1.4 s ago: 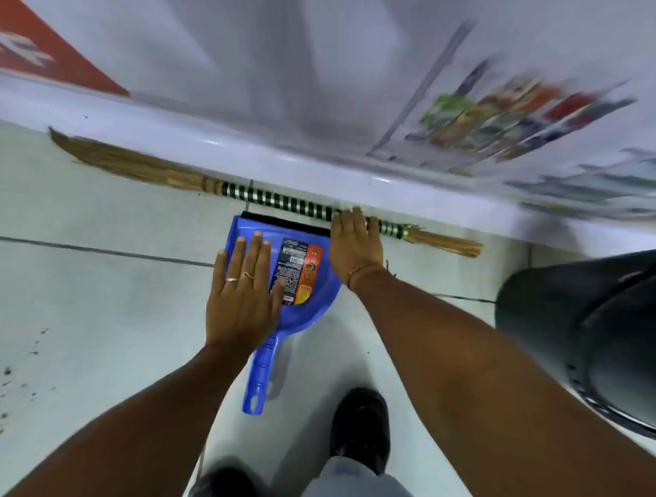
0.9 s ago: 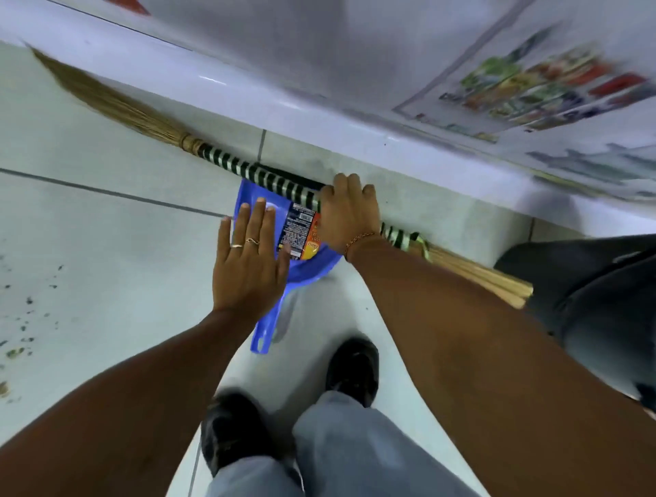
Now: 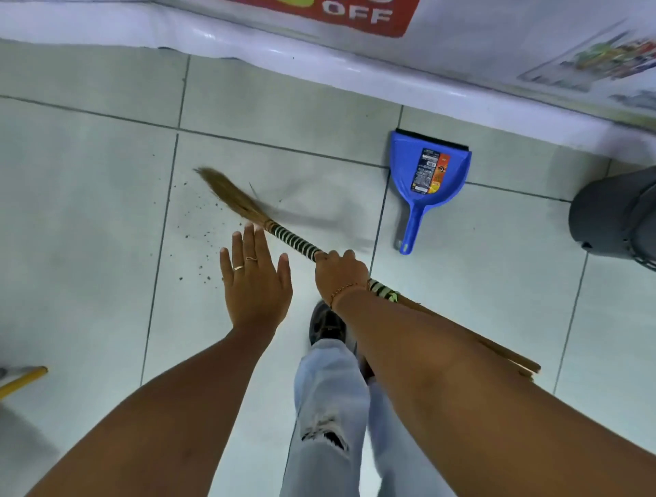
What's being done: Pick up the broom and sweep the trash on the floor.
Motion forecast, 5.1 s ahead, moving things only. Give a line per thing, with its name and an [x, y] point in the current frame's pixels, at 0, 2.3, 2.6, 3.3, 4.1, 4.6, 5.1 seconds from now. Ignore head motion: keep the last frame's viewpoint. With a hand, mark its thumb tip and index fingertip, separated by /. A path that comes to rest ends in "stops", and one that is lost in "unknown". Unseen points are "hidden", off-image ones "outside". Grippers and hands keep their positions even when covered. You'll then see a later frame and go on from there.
straw broom with striped handle: [296, 242] hidden [108, 401] [211, 210] [217, 105] [195, 147] [225, 209]
pile of brown crumbs: [203, 251] hidden [212, 238] stops
left hand: [280, 256]/[252, 233] [43, 427]/[34, 393] [22, 424]/[15, 389] [112, 256]/[91, 237] [149, 221]/[125, 206] [146, 215]/[122, 203] [154, 232]/[130, 218]

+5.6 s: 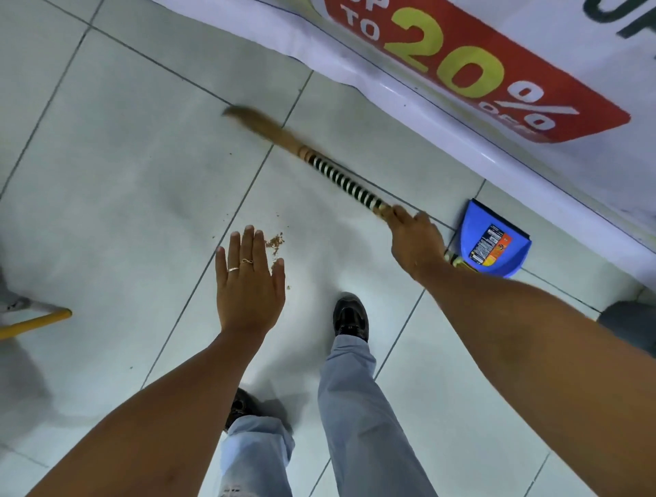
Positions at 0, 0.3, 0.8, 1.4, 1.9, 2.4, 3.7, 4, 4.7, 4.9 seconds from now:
straw broom with striped handle: [344, 183] [298, 137] [292, 169] [304, 231] [70, 263] [119, 295] [180, 377] [109, 330] [173, 316] [158, 346]
left hand: [276, 260]/[252, 235] [258, 211]/[232, 191] [261, 222]/[235, 206] [233, 270]/[216, 246] outside outside [83, 400]/[83, 358] [61, 379]/[58, 337] [34, 346]/[33, 305] [44, 361]/[43, 320]
right hand: [404, 236]/[386, 208] [324, 157]/[325, 150] [337, 171]/[330, 168] [379, 257]/[366, 243] [82, 310]/[99, 294] [101, 325]/[106, 329] [164, 439]/[182, 410] [103, 382]/[122, 369] [145, 349]/[156, 346] [127, 397]/[144, 380]

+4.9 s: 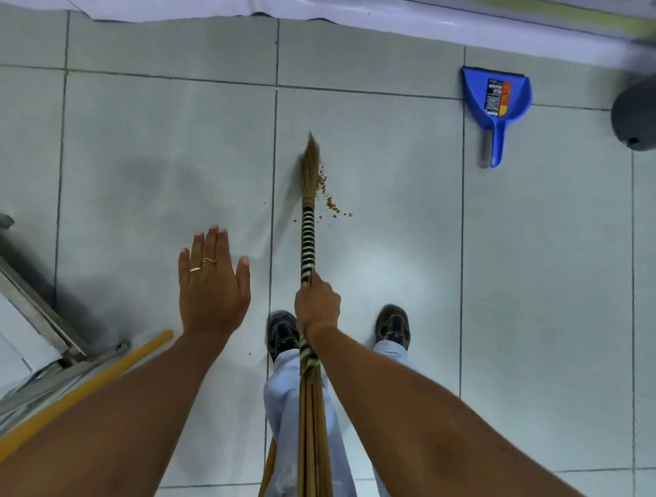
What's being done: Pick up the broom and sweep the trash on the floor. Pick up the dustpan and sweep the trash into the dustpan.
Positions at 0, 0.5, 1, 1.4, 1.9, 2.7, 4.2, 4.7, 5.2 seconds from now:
straw broom with striped handle: [309, 241] [321, 285] [353, 252] [402, 284] [411, 241] [338, 315] [300, 244] [384, 244] [544, 177]
pile of brown crumbs: [327, 193] [327, 193] [327, 193] [327, 193] [327, 193] [327, 193] [315, 179] stops
left hand: [241, 261]/[218, 237] [285, 282]/[262, 258] [338, 279]/[314, 253] [364, 272]/[341, 247] [378, 260]/[356, 232] [259, 291]/[240, 261] [227, 256]/[207, 228] [336, 262]/[313, 234] [533, 213]/[507, 188]
right hand: [308, 288]/[308, 282] [338, 320]/[336, 318] [385, 306]/[377, 289] [444, 303]/[434, 295] [456, 270]/[443, 260] [334, 341]/[333, 346] [292, 272]/[287, 276] [393, 289]/[379, 280] [549, 222]/[536, 250]

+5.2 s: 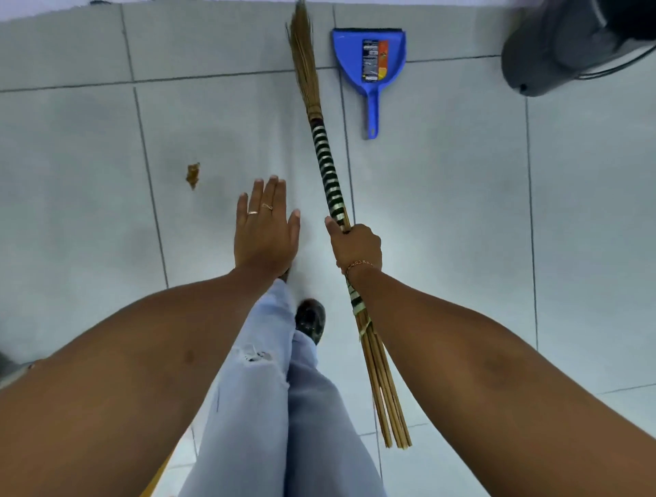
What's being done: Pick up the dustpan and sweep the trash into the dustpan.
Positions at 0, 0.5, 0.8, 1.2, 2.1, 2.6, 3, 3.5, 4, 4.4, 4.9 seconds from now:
straw broom with striped handle: [327, 166] [469, 51] [450, 83] [417, 105] [332, 111] [234, 145] [262, 181] [278, 220] [280, 202] [276, 221] [267, 163]
blue plastic dustpan: [370, 63] [370, 63] [370, 63] [366, 60] [291, 135] [196, 187] [180, 221] [175, 223] [162, 233] [156, 232] [146, 134]
pile of brown crumbs: [193, 175] [193, 175] [193, 175] [193, 175] [193, 175] [193, 175] [193, 175] [191, 202] [183, 230] [178, 228] [165, 135]
left hand: [297, 210]/[281, 184] [404, 82]/[390, 56] [404, 101]/[381, 85] [374, 119]/[360, 112] [284, 182]/[266, 183] [180, 227]/[165, 229] [179, 279]/[167, 274] [159, 283]/[148, 262] [148, 288]/[135, 269] [147, 290]/[136, 276] [160, 214]/[140, 206]
right hand: [332, 212]/[340, 238] [468, 112]/[473, 137] [458, 125]/[459, 142] [423, 142]/[426, 153] [348, 155]/[357, 151] [249, 174]/[266, 163] [272, 203]/[276, 193] [293, 230]/[291, 223] [294, 219]/[293, 211] [290, 240]/[290, 231] [274, 197]/[289, 170]

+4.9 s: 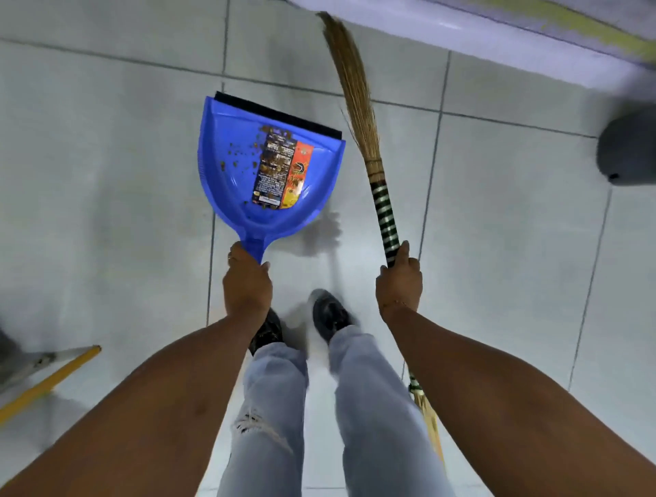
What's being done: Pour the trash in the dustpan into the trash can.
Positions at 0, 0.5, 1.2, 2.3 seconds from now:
straw broom with striped handle: [387, 225] [615, 241] outside outside
blue plastic dustpan: [270, 169] [528, 106] outside outside
pile of brown crumbs: [264, 156] [458, 98] outside hidden
left hand: [264, 262]/[242, 246] [504, 207]/[481, 183] outside outside
right hand: [389, 267]/[409, 239] [616, 281]/[627, 263] outside outside

